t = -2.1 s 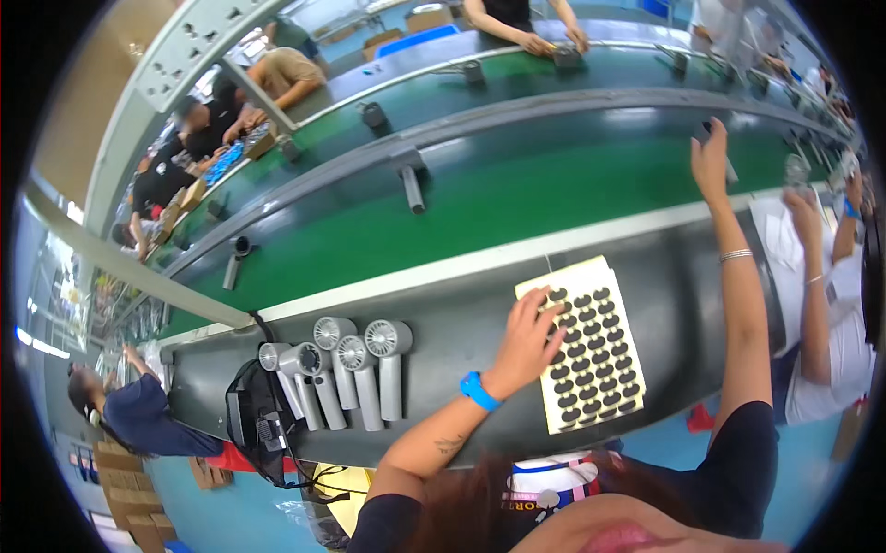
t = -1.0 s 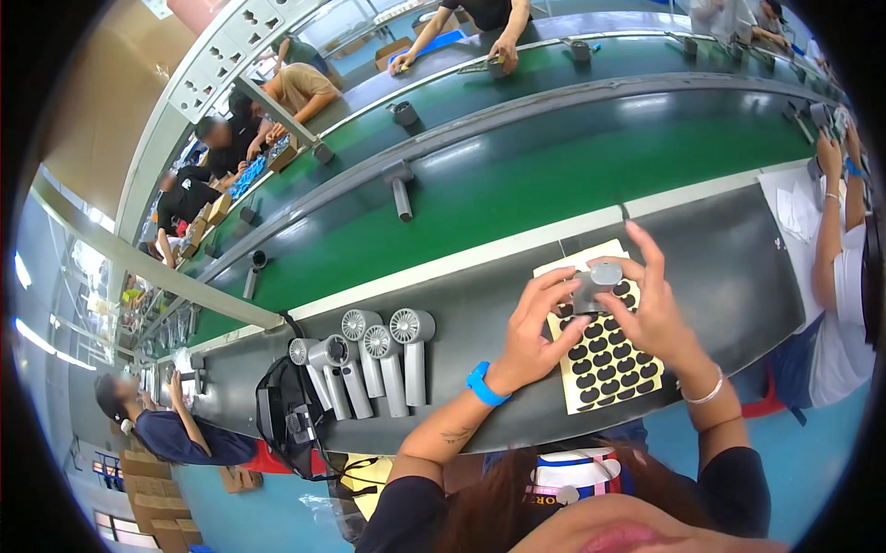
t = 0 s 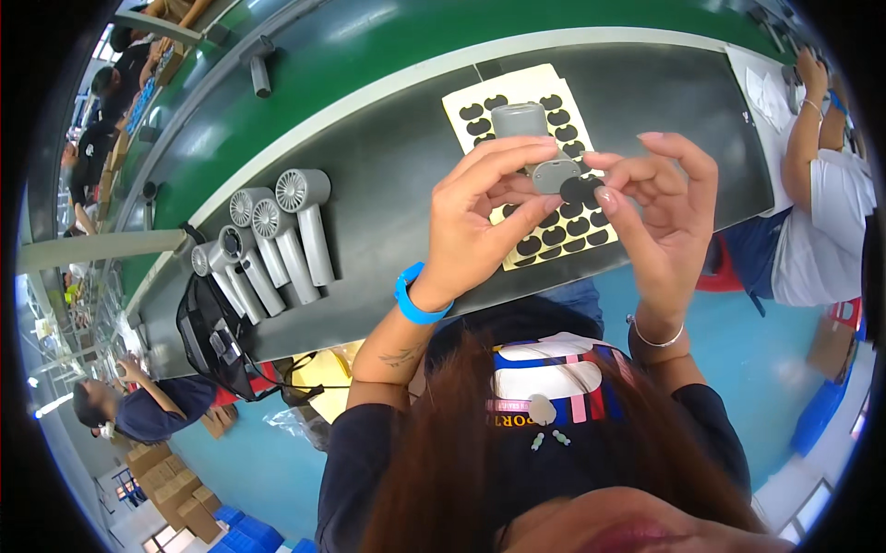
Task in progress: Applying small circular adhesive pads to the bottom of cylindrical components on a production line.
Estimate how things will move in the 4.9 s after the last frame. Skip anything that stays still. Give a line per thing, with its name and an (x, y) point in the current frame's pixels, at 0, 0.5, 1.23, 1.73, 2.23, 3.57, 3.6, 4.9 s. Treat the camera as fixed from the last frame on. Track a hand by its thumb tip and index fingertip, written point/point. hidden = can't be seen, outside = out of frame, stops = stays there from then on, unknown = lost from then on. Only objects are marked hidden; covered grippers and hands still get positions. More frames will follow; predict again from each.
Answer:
gray handheld fan housing: (534, 147) (514, 143) (507, 138) (519, 132) (527, 137) (392, 130) (404, 111) outside
black adhesive pad: (581, 191) (573, 188) (571, 187) (572, 189) (574, 193) (500, 142) (508, 141) hidden
left hand: (548, 204)/(553, 148) (553, 208)/(562, 154) (548, 199)/(563, 158) (549, 200)/(566, 161) (558, 197)/(567, 165) (513, 133)/(524, 123) (515, 130)/(530, 123) (436, 190)/(444, 168)
right hand: (607, 193)/(647, 136) (601, 187)/(641, 127) (599, 190)/(642, 122) (597, 191)/(640, 124) (594, 196)/(630, 137) (515, 150)/(502, 123) (517, 150)/(505, 122) (463, 1)/outside

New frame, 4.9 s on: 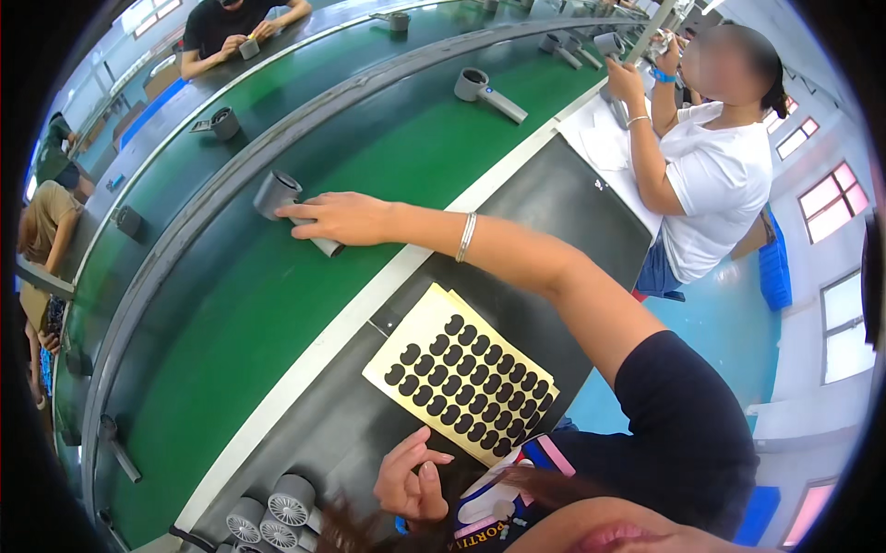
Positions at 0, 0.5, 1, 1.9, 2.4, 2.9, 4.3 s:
gray handheld fan housing: (293, 210) (267, 285) stops
gray handheld fan housing: (487, 94) (487, 94) (487, 94) (487, 94) (455, 123) (439, 179) outside
left hand: (423, 463)/(417, 444) (433, 447)/(436, 430) (457, 418)/(447, 397) (361, 329)/(342, 312) (456, 147)/(480, 124) (428, 134)/(393, 114) (442, 462)/(423, 418)
right hand: (319, 229)/(297, 230) (409, 277)/(364, 256) (445, 313)/(422, 296) (446, 300)/(425, 284) (435, 310)/(417, 280) (432, 307)/(415, 278) (528, 371)/(529, 342)

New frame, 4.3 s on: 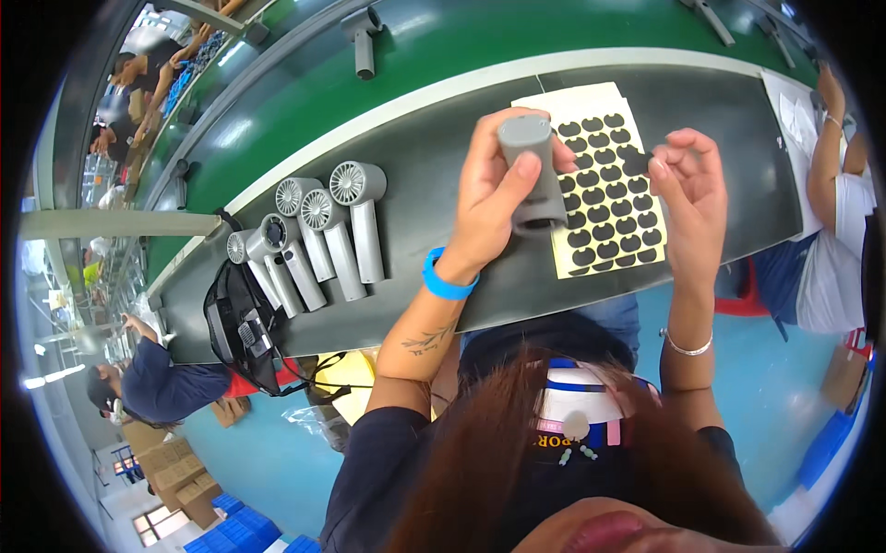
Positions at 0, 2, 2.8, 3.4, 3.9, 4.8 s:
gray handheld fan housing: (532, 173) (529, 241) (527, 240) (526, 239) (526, 239) (514, 224)
black adhesive pad: (635, 162) (556, 268) (556, 267) (556, 269) (558, 270) (521, 263)
left hand: (532, 154)/(541, 115) (568, 316)/(560, 239) unknown
right hand: (654, 162)/(667, 140) (580, 262)/(608, 218) (580, 265)/(608, 221) (578, 269)/(607, 220) (591, 267)/(614, 221) (610, 213)/(638, 157)

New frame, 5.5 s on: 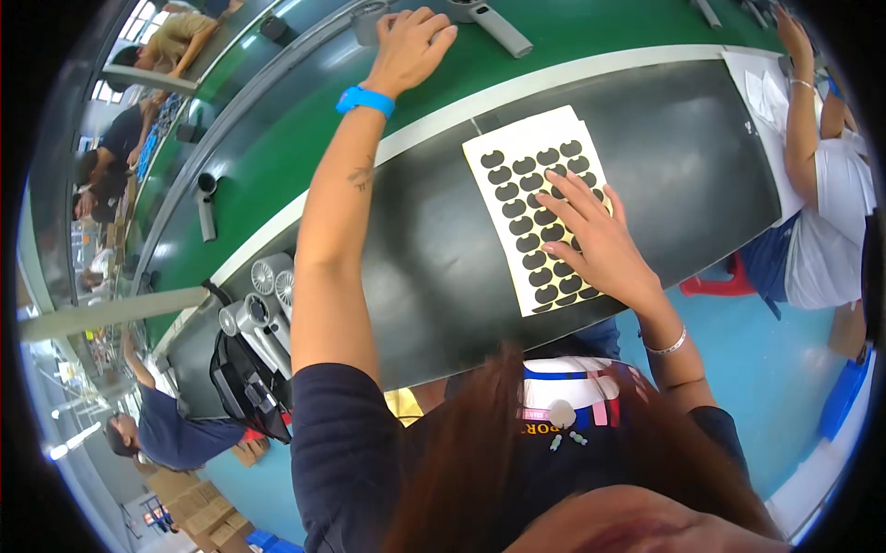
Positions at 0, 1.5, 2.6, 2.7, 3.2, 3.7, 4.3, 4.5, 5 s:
gray handheld fan housing: (379, 25) (235, 180) stops
gray handheld fan housing: (491, 24) (419, 46) (472, 243) stops
black adhesive pad: hidden (581, 158) (508, 277) (508, 276) (507, 278) (511, 279) stops
left hand: (449, 32)/(444, 33) (438, 69)/(467, 56) (497, 286)/(497, 245) (496, 286)/(498, 245) (495, 282)/(500, 244) (497, 282)/(502, 244) (498, 283)/(503, 246) stops
right hand: (553, 246)/(545, 200) (588, 163)/(592, 153) (529, 272)/(548, 238) (531, 272)/(549, 237) (533, 272)/(549, 240) stops

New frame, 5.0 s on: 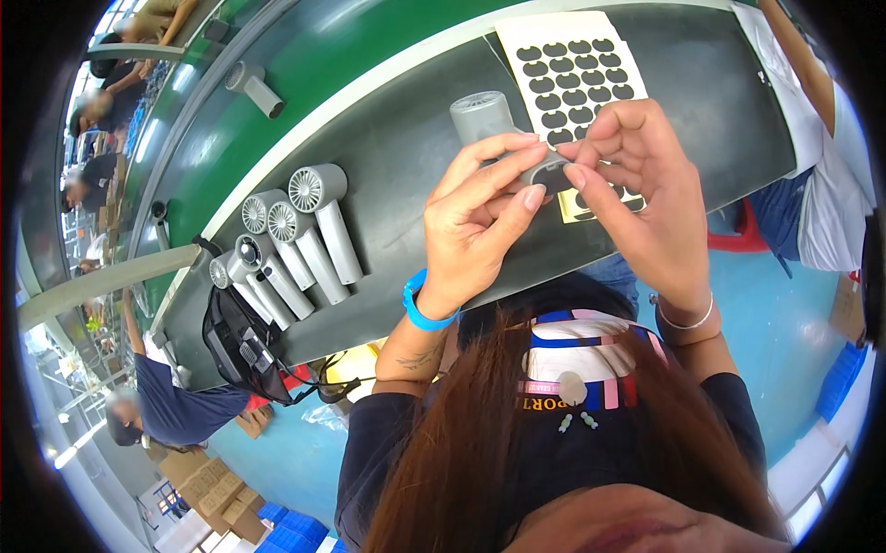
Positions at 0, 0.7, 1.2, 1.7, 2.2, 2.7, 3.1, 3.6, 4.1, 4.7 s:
gray handheld fan housing: (505, 138) (470, 127) outside (309, 21) stops
gray handheld fan housing: outside outside outside outside outside outside outside (605, 73) (634, 71) (644, 61)
black adhesive pad: (551, 178) (490, 179) (379, 12) hidden hidden hidden hidden hidden hidden hidden
black adhesive pad: hidden hidden hidden hidden hidden hidden hidden (622, 39) (646, 133) (625, 132)
left hand: (532, 191)/(540, 147) (485, 181)/(483, 143) (401, 12)/(387, 1) (537, 86)/(533, 32) (565, 132)/(555, 71) (574, 132)/(560, 73) (562, 123)/(528, 73) (602, 128)/(600, 71) (601, 155)/(599, 93) (602, 148)/(617, 104)
right hand: (579, 173)/(595, 132) (589, 137)/(608, 76) (574, 166)/(585, 103) (591, 72)/(591, 62) (592, 81)/(593, 74) outside outside (612, 116)/(657, 49) (668, 134)/(698, 86) (647, 137)/(677, 78)

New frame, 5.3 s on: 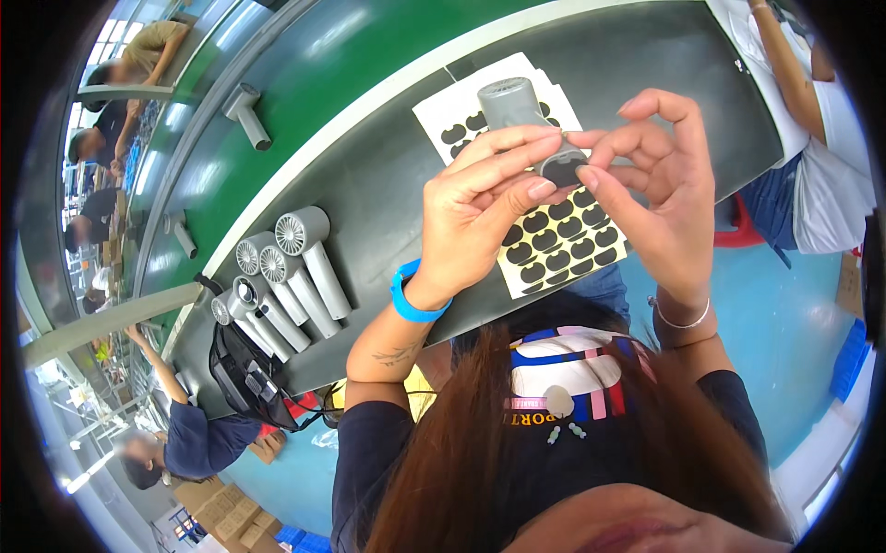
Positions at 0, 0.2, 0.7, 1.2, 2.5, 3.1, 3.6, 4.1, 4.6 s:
gray handheld fan housing: (530, 126) (541, 124) (542, 135) hidden (320, 13) (248, 78) stops
gray handheld fan housing: outside outside outside outside outside outside (356, 21) (372, 27) (494, 136)
black adhesive pad: hidden hidden hidden hidden hidden (545, 94) (568, 72) (583, 64) (546, 165)
right hand: (590, 171)/(620, 105) (592, 173)/(623, 108) (591, 176)/(622, 116) (597, 172)/(630, 110) (533, 129)/(523, 93) (536, 96)/(543, 91) (565, 66)/(567, 64) (580, 66)/(582, 59) (573, 166)/(589, 91)

